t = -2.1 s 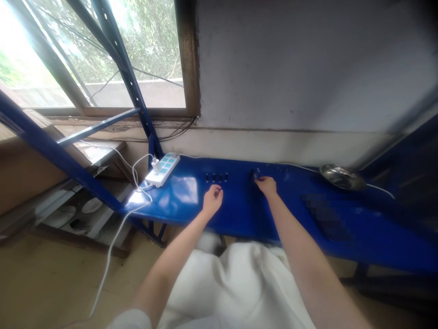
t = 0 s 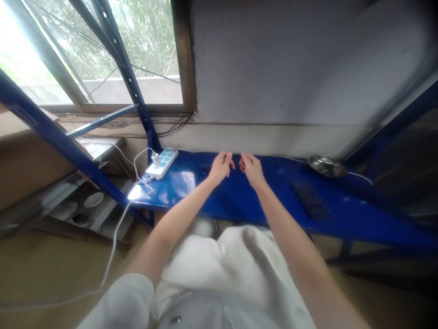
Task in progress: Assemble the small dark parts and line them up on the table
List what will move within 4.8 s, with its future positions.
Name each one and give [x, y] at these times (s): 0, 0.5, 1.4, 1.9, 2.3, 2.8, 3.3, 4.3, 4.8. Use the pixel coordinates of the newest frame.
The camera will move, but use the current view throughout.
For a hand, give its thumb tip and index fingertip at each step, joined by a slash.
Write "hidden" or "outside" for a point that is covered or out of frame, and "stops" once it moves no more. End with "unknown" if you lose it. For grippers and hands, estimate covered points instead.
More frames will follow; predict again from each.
small dark cylindrical part: [236, 154] [239, 158] [231, 163] [232, 167] [245, 173] [246, 168] stops
left hand: [231, 153]/[232, 159] [227, 152]/[224, 159] [230, 161]/[226, 167] [226, 170]/[226, 172] [223, 180]/[222, 186] [223, 181]/[222, 188] [223, 181]/[222, 187] [223, 174]/[215, 163] [219, 173]/[219, 166]

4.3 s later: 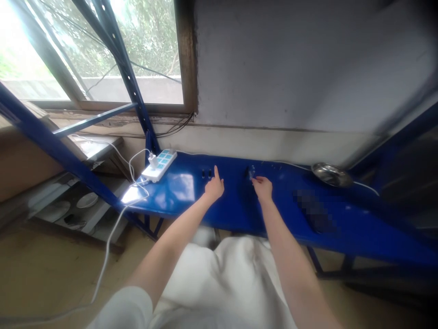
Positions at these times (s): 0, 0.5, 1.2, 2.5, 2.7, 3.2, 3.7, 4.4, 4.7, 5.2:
small dark cylindrical part: [217, 173] [217, 172] [238, 177] [230, 183] [230, 182] [231, 175] [249, 177] stops
left hand: [223, 180]/[215, 167] [219, 178]/[219, 171] [234, 177]/[239, 176] [228, 178]/[226, 182] [229, 179]/[227, 183] [231, 174]/[232, 175] [219, 183]/[221, 185] [218, 188]/[220, 190] [218, 189]/[220, 189] [216, 187]/[217, 183]
right hand: [252, 179]/[254, 178] [246, 183]/[246, 180] [246, 175]/[242, 188] [234, 183]/[234, 185] [234, 182]/[232, 184] [229, 181]/[230, 182] [244, 178]/[247, 179] [245, 179]/[246, 181] [249, 181]/[250, 182] [249, 180]/[251, 182]

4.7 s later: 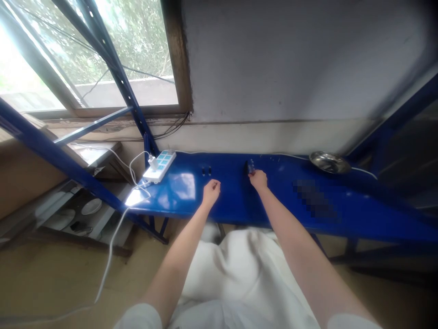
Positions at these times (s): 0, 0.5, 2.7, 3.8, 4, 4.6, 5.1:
small dark cylindrical part: [209, 171] [209, 171] [232, 151] [232, 160] [231, 163] [236, 170] [253, 177]
left hand: [219, 185]/[221, 185] [217, 183]/[218, 179] [225, 146]/[225, 158] [225, 155]/[222, 168] [229, 160]/[228, 169] [230, 173]/[233, 170] [213, 184]/[216, 186]

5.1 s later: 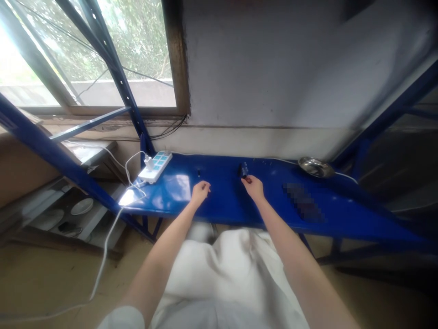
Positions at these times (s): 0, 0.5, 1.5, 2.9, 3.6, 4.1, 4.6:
small dark cylindrical part: [198, 173] [198, 173] [198, 173] [199, 170] [226, 164] stops
left hand: [208, 185]/[210, 187] [208, 187]/[210, 189] [207, 188]/[210, 190] [201, 172]/[203, 167] [222, 162]/[224, 163] [221, 162]/[221, 173] [221, 163]/[210, 173]
right hand: [242, 179]/[244, 182] [240, 178]/[240, 180] [245, 180]/[246, 181] [242, 177]/[243, 177] [237, 161]/[232, 175] [233, 161]/[232, 175] [228, 164]/[233, 176]

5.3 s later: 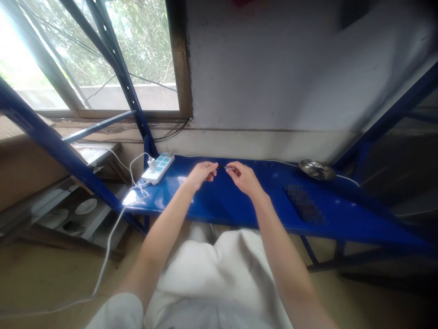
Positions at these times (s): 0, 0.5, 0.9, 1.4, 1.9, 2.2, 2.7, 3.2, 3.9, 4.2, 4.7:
small dark cylindrical part: [228, 169] [221, 164] [225, 173] [242, 180] [244, 184] [244, 183] [247, 183] [247, 184] [243, 184] [236, 180] [231, 176]
left hand: [220, 164]/[217, 171] [223, 165]/[217, 168] [225, 171]/[220, 175] [209, 183]/[209, 185] unknown
right hand: [227, 171]/[225, 168] [224, 168]/[223, 169] [222, 177]/[224, 181] [238, 179]/[240, 180] [240, 183]/[242, 186] [240, 183]/[241, 185] [246, 185]/[246, 185] stops

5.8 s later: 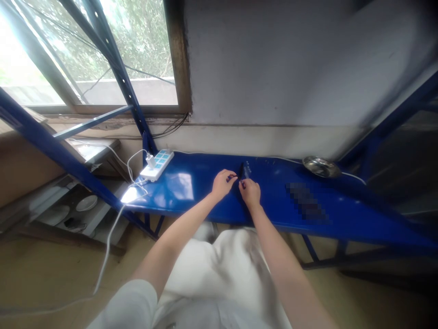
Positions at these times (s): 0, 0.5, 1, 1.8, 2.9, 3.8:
small dark cylindrical part: [244, 176] [244, 176] [244, 176] [244, 176] [244, 176] [231, 175]
small dark cylindrical part: [232, 177] [236, 179] [235, 180] [200, 170] stops
left hand: [235, 178]/[236, 176] [239, 180]/[238, 176] [237, 183]/[237, 183] [201, 175]/[200, 176] [232, 185]/[241, 172] [233, 176]/[232, 176]

